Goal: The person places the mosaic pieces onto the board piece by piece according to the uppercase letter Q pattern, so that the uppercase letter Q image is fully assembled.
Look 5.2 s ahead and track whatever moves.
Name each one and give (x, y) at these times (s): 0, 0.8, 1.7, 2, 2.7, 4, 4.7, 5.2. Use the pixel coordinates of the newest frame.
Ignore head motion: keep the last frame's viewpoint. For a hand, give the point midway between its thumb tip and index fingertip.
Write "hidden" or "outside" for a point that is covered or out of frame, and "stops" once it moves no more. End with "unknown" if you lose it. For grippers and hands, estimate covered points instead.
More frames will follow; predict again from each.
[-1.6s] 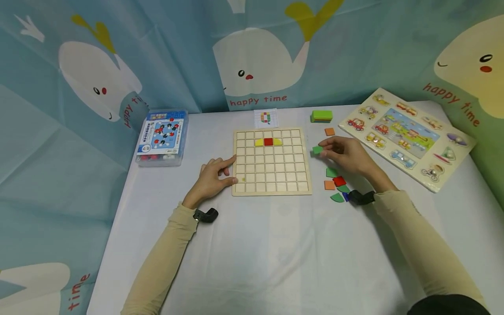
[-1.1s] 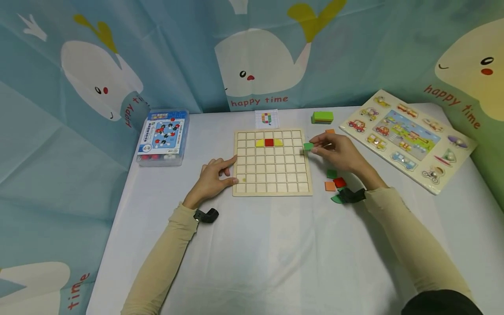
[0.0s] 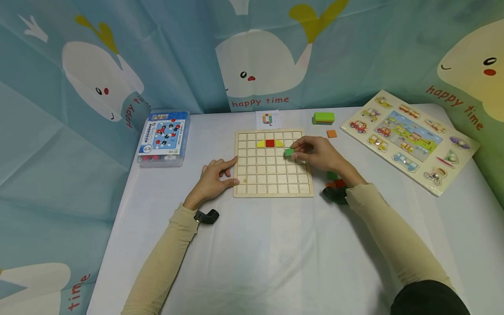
right hand: (302, 153) (295, 152) (293, 151) (293, 151) (326, 155) (342, 170) stops

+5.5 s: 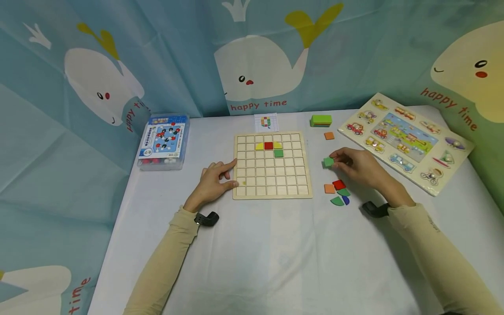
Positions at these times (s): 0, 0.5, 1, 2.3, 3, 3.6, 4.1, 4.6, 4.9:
green square mosaic tile: (328, 162) (313, 157) (298, 155) (280, 161) stops
right hand: (342, 163) (327, 156) (311, 154) (292, 161) (292, 162) (292, 163) (306, 153) (337, 135) (340, 135)

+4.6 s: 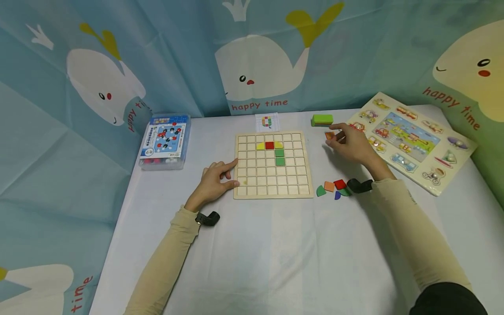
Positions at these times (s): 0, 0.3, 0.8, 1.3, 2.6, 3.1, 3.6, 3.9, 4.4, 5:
orange square mosaic tile: (330, 136) (331, 135) (328, 140) (327, 142) (298, 144) (284, 147) (272, 149) (266, 150) (264, 153) (261, 154)
right hand: (338, 135) (341, 134) (340, 140) (340, 142) (311, 143) (296, 146) (285, 148) (278, 149) (275, 152) (272, 153)

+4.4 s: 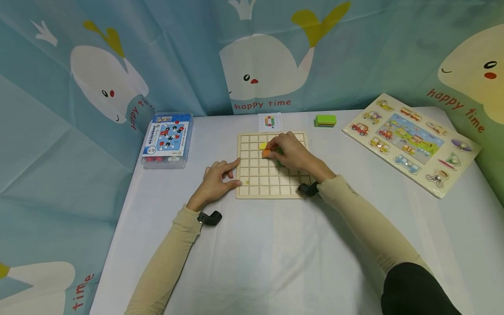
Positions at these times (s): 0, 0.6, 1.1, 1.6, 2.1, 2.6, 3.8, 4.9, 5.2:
right hand: (278, 152) (275, 153) (274, 154) (275, 153) (277, 153) (310, 157) (343, 188) (338, 179) (340, 180)

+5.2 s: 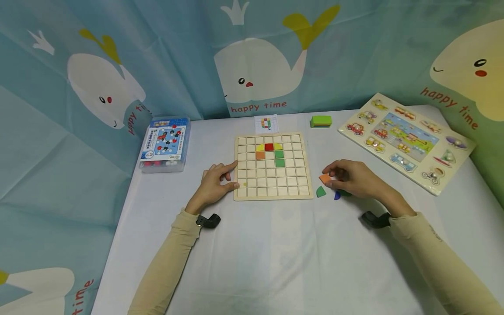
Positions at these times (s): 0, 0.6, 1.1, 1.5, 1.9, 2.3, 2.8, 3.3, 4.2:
orange square mosaic tile: (325, 179) (325, 179) (325, 179) (324, 178) (323, 179) (314, 171) (284, 162) (268, 160) (261, 163)
right hand: (336, 180) (337, 181) (338, 181) (336, 181) (335, 180) (326, 171) (296, 161) (281, 160) (271, 164)

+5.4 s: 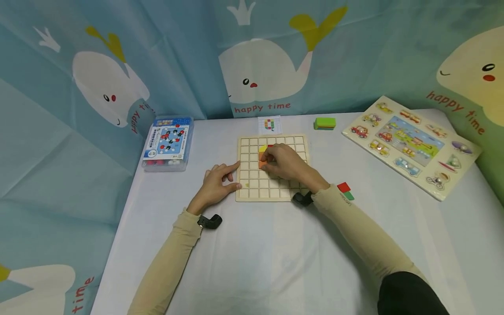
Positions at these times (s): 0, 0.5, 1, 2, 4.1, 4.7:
green quarter-circle mosaic tile: (323, 194) (323, 194) (323, 194) (324, 195) (318, 180) (312, 174)
right hand: (272, 165) (275, 164) (312, 165) (336, 200) (332, 183) (326, 175)

